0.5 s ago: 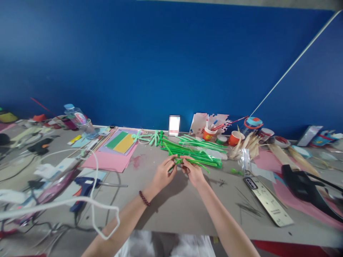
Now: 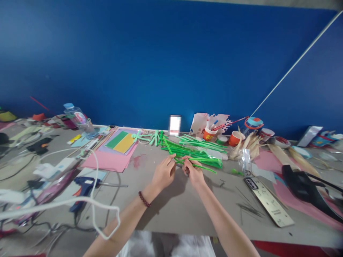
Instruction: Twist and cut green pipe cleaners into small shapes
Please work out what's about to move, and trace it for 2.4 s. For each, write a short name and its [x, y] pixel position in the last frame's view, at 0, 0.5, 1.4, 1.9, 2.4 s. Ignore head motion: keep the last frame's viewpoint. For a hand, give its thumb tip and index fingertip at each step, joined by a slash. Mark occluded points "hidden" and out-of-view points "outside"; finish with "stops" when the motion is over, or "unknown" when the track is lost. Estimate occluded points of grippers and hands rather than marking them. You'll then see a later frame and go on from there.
right hand: [186, 159]/[183, 160] [186, 159]/[183, 161] [180, 163]/[179, 162] [179, 164]/[179, 165] [181, 162]/[182, 163]

